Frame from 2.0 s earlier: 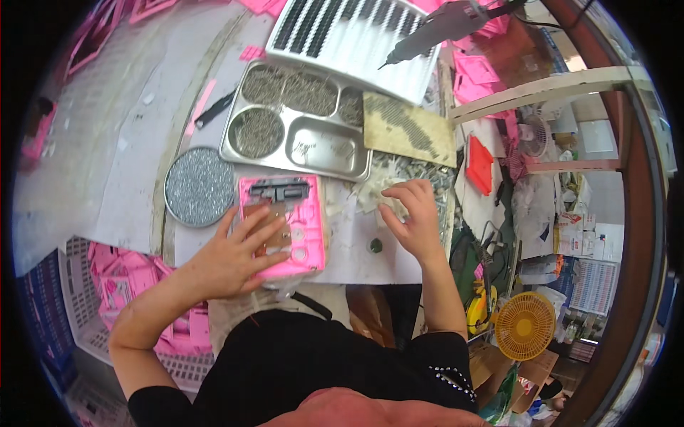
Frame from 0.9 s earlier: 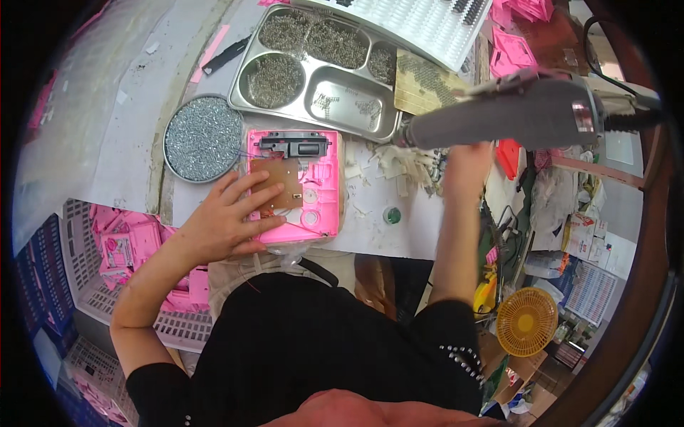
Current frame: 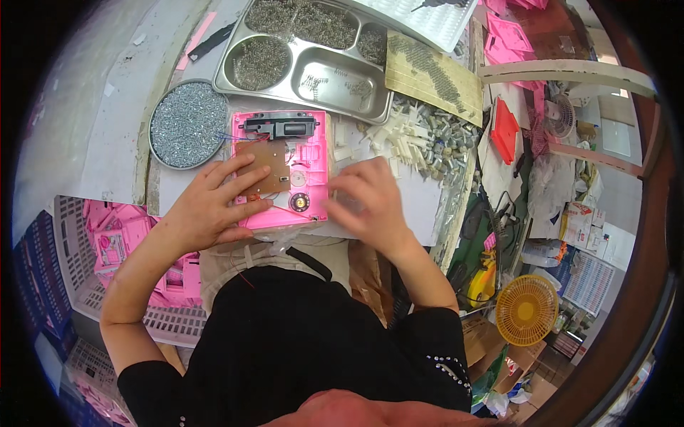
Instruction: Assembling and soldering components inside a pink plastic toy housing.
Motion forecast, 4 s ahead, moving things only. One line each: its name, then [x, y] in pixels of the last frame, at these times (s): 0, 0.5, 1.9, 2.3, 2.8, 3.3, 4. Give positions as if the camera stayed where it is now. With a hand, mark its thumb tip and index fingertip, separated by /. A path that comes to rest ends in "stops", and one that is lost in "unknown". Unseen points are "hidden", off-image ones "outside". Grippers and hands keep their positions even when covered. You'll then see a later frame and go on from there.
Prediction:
white plastic latch: hidden hidden [394, 197] [337, 209] [317, 225] [365, 214] [369, 178]
left hand: [243, 236]/[265, 204] [243, 235]/[266, 204] [328, 89]/[332, 79] [289, 203]/[309, 204] [299, 224]/[307, 227] [287, 180]/[282, 178] [307, 182]/[310, 169]
right hand: [323, 204]/[328, 188] [306, 214]/[297, 204] [388, 208]/[392, 188] [346, 225]/[341, 198] [338, 239]/[328, 218] [365, 226]/[364, 203] [368, 191]/[372, 169]

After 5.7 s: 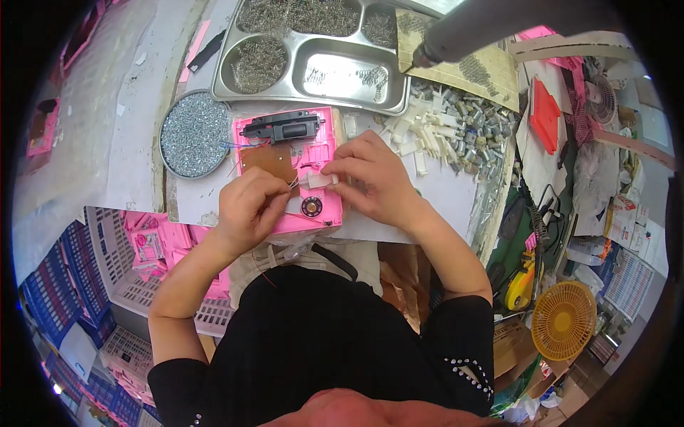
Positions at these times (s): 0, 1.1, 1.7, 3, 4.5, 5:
white plastic latch: [318, 180] [316, 196] stops
small metal solenoid: hidden [459, 108] [422, 182] [441, 219] [421, 193] [350, 226]
left hand: [286, 192]/[284, 189] [277, 206]/[277, 202] [414, 193]/[388, 188] [434, 58]/[429, 52] [335, 239]/[343, 232] [324, 239]/[319, 225]
right hand: [335, 187]/[329, 173] [451, 113]/[459, 109] [413, 192]/[407, 173] [441, 233]/[436, 200] [416, 201]/[422, 179] [349, 241]/[344, 203]

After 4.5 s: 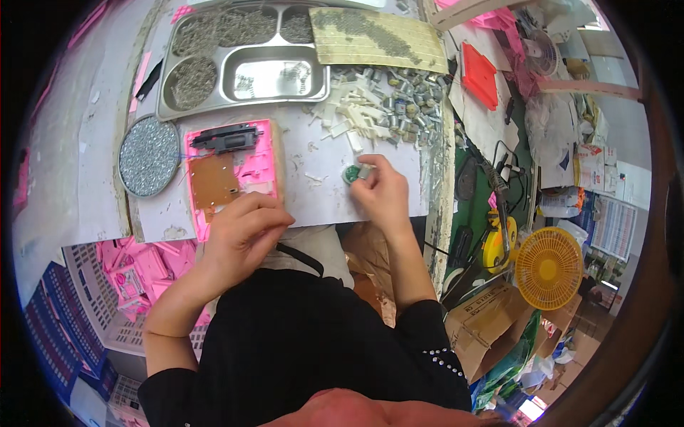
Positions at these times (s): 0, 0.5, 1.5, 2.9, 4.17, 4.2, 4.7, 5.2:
small metal solenoid: [364, 172] [294, 212] [258, 233] [267, 163] hidden hidden hidden hidden
thin blue wire: [187, 157] [187, 157] [187, 157] hidden [199, 170] [199, 169] [207, 160] [197, 164]
left hand: [281, 227]/[286, 217] [272, 229]/[265, 217] [247, 237]/[239, 230] [210, 176]/[201, 157] [200, 197]/[190, 177] [199, 198]/[188, 175] [213, 184]/[208, 169] [193, 176]/[189, 171]
right hand: [360, 181]/[363, 158] [295, 226]/[285, 192] [270, 240]/[251, 226] [272, 172]/[269, 155] [234, 167]/[225, 160] [234, 167]/[224, 160] [245, 165]/[234, 158] [235, 171]/[227, 163]

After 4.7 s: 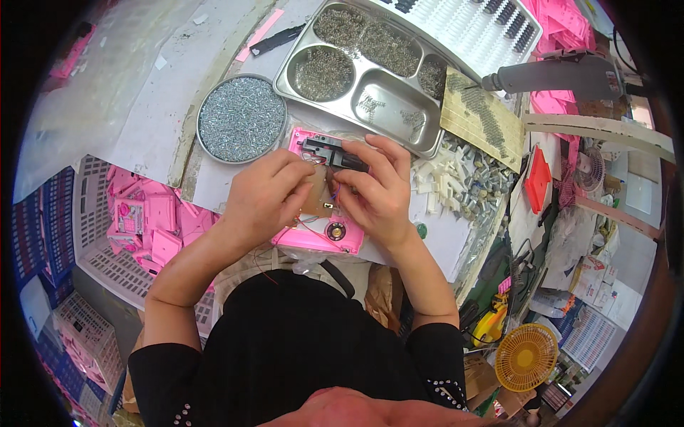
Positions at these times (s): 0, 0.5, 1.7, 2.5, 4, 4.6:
thin blue wire: [318, 163] [306, 162] [348, 189] [352, 184] hidden hidden
left hand: [306, 186]/[310, 171] [288, 167]/[286, 160] [341, 189]/[351, 179] [337, 184]/[338, 180] [335, 186]/[335, 183] [341, 187]/[343, 181]
right hand: [343, 184]/[342, 174] [335, 185]/[336, 177] [350, 196]/[356, 189] [355, 190]/[362, 184] [398, 223]/[408, 212] [508, 333]/[504, 337]

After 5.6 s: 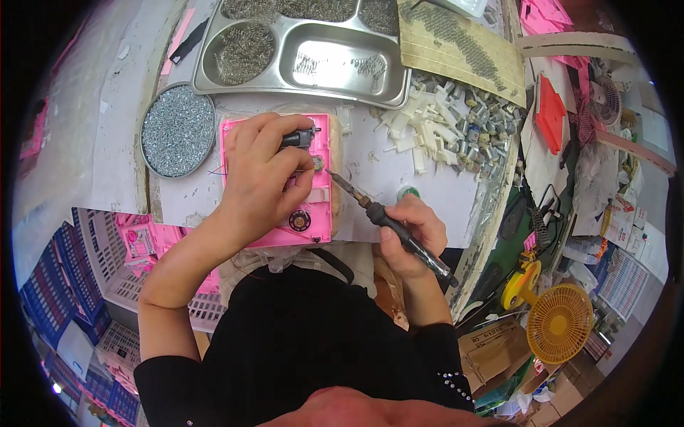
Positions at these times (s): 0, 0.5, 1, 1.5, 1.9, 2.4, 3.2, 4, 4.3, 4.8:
soldering iron: [395, 227] [390, 229] [390, 229] [400, 225] [402, 225] [395, 223] [381, 224] [394, 226] [397, 227] [391, 218]
right hand: [379, 231]/[389, 210] [373, 228]/[384, 210] [373, 228]/[383, 211] [384, 226]/[396, 207] [387, 226]/[399, 207] [380, 226]/[391, 204] [365, 221]/[376, 206] [379, 223]/[391, 208] [383, 224]/[395, 208] [376, 218]/[392, 201]

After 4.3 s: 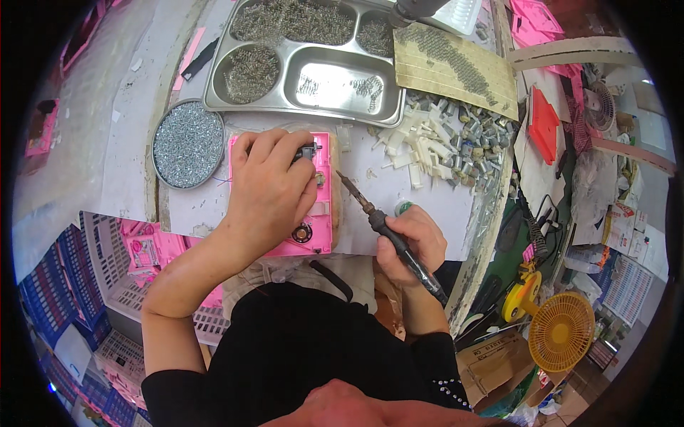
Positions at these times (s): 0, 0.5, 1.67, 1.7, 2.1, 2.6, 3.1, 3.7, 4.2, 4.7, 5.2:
soldering iron: [393, 238] [387, 229] [323, 174] [321, 174] [320, 170] [371, 192] [356, 227] [352, 226] [363, 228] [354, 222] [352, 221]
left hand: [309, 185]/[306, 174] [250, 190]/[249, 179] [276, 176]/[274, 174] [276, 176]/[275, 175] [276, 180]/[279, 177] [278, 181]/[270, 175] [275, 177]/[264, 176] [277, 176]/[264, 173] [277, 175]/[266, 174] [276, 174]/[266, 172] [274, 172]/[266, 169]
right hand: [380, 236]/[391, 220] [373, 230]/[387, 213] [287, 186]/[292, 139] [289, 186]/[294, 139] [296, 177]/[298, 142] [344, 199]/[358, 168] [336, 223]/[342, 203] [332, 223]/[337, 203] [342, 224]/[346, 207] [335, 218]/[336, 201] [335, 216]/[336, 198]

